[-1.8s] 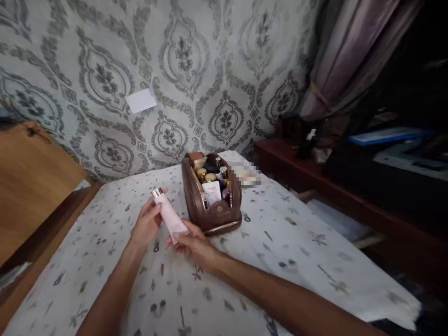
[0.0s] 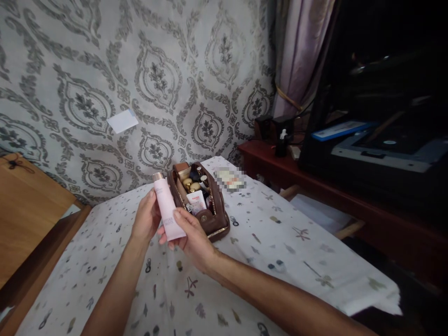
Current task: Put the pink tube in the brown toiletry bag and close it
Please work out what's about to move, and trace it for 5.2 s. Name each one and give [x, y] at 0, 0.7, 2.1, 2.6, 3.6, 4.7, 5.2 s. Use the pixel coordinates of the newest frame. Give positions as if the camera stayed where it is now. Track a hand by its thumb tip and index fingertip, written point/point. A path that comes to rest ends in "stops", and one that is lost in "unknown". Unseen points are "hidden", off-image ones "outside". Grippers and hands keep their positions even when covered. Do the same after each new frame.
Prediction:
pink tube with metallic cap: [168, 208] [206, 165] [185, 173] [183, 178] [183, 181] hidden hidden
left hand: [154, 189]/[166, 188] [174, 194]/[179, 187] [171, 196]/[177, 188] [171, 196]/[177, 189] [170, 197]/[170, 186] stops
right hand: [174, 210]/[169, 217] [203, 179]/[201, 168] [178, 178]/[181, 168] [176, 182]/[179, 167] [176, 179]/[179, 184] [174, 176]/[177, 177] [179, 175]/[176, 177]

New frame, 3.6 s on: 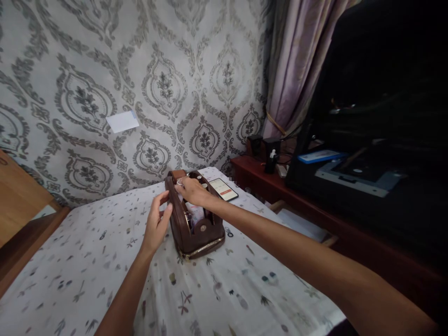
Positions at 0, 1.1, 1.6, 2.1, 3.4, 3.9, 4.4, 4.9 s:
pink tube with metallic cap: [180, 188] hidden hidden hidden hidden [175, 196] [175, 196] hidden
left hand: [170, 203]/[170, 192] [170, 203]/[169, 191] [171, 203]/[172, 191] [172, 194]/[171, 183] [172, 170]/[174, 176] unknown

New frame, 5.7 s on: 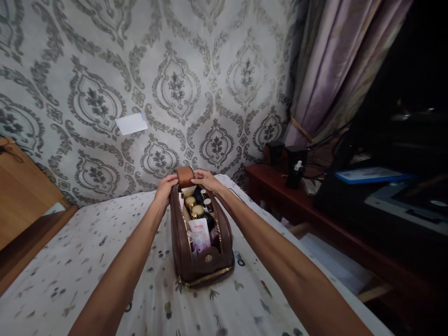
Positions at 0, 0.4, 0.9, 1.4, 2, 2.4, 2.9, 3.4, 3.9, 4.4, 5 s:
left hand: [180, 181]/[180, 177] [182, 179]/[180, 174] [183, 176]/[182, 175] [186, 187]/[189, 185] [183, 206]/[185, 197] [199, 246]/[191, 254] [195, 245]/[191, 251] [194, 249]/[189, 256] [196, 252]/[191, 249] [177, 212]/[170, 193] [183, 188]/[185, 183]

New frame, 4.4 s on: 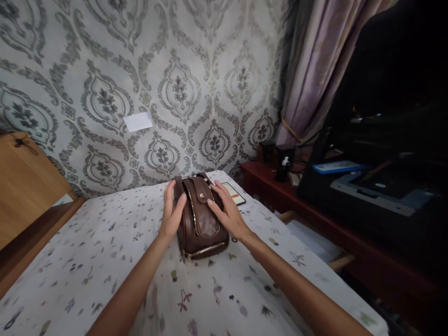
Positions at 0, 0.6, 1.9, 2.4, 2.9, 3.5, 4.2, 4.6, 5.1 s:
left hand: [183, 195]/[176, 181] [186, 179]/[187, 175] [182, 173]/[180, 181] [185, 179]/[182, 178] [185, 176]/[180, 176] [183, 173]/[179, 174] [183, 171]/[179, 173] [182, 171]/[179, 175] [183, 167]/[182, 164]
right hand: [208, 201]/[208, 186] [197, 170]/[200, 179] [195, 172]/[193, 182] [195, 172]/[194, 183] [194, 173]/[194, 183] [195, 175]/[194, 183] stops

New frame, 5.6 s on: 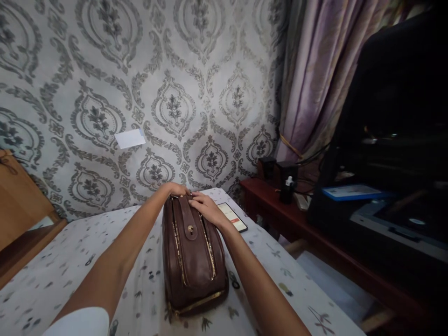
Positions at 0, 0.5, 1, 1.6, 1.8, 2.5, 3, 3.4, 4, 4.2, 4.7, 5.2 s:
left hand: [182, 198]/[189, 201] [185, 197]/[186, 199] [185, 194]/[185, 196] [186, 192]/[188, 194] [186, 192]/[188, 195] [188, 193]/[189, 197] [183, 190]/[184, 184] [174, 195]/[171, 201] [169, 195]/[172, 201] [171, 194]/[174, 201] [174, 196]/[175, 201] [191, 197]/[190, 192]
right hand: [188, 201]/[187, 209] [188, 201]/[188, 208] [188, 201]/[187, 208] [188, 201]/[190, 205] [188, 201]/[191, 202] [188, 201]/[191, 193] [190, 196]/[191, 196] [189, 195]/[190, 196] [192, 195]/[191, 198] [192, 196]/[190, 196] [190, 193]/[189, 192] [192, 217]/[194, 202]

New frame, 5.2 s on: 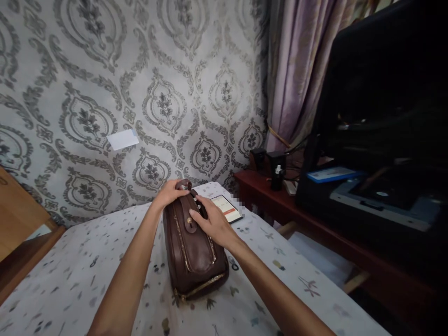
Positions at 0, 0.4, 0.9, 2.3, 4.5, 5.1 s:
left hand: [189, 191]/[187, 187] [189, 188]/[186, 191] [189, 187]/[186, 190] [190, 187]/[185, 191] [193, 193]/[186, 195] [172, 195]/[169, 196]
right hand: [191, 210]/[192, 196] [192, 212]/[191, 198] [188, 211]/[190, 200] [198, 218]/[194, 206] [200, 222]/[195, 207] [200, 223]/[196, 208]

